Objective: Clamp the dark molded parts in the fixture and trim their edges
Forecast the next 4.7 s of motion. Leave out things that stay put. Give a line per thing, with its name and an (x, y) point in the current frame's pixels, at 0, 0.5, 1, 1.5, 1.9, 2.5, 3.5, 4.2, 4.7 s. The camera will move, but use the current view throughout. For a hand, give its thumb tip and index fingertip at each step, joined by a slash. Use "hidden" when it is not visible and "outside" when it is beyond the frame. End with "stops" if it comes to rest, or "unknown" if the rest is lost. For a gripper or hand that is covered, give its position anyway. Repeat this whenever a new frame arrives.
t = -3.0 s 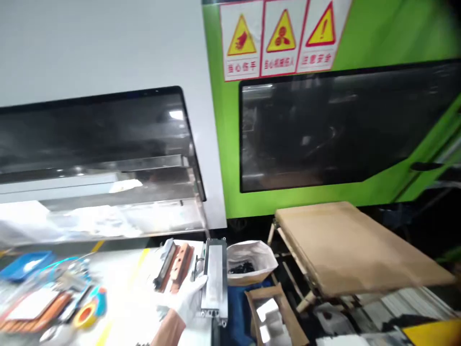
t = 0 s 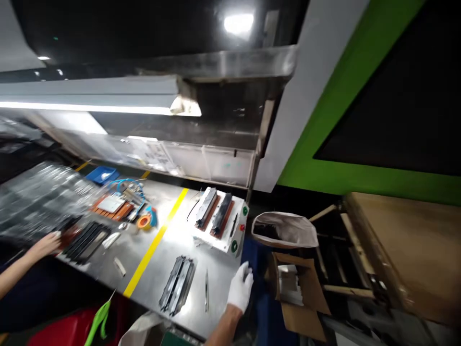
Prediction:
slim pale-handled trimming knife: (207, 290) (200, 281) hidden hidden hidden hidden hidden hidden hidden

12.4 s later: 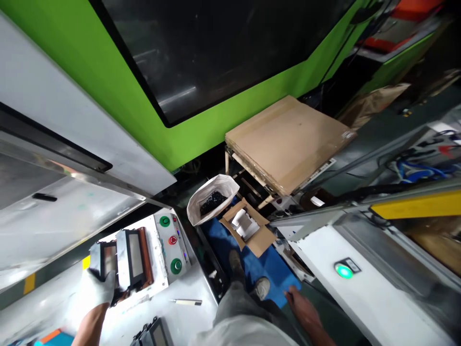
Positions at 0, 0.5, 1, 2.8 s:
dark molded plastic part: (103, 267) (113, 318) outside outside
thin black pen-like tool: hidden hidden (275, 312) outside

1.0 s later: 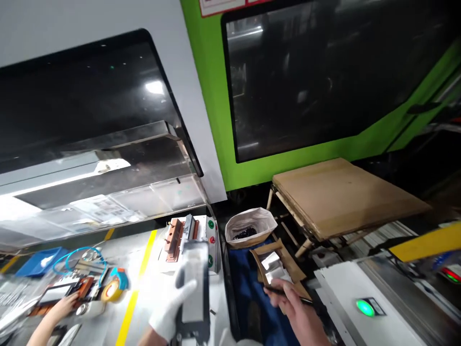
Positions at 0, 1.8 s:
dark molded plastic part: (194, 293) outside
thin black pen-like tool: (287, 295) outside
left hand: (194, 277)/(189, 261) outside/(100, 317)
right hand: (286, 282)/(272, 286) (303, 321)/(292, 323)

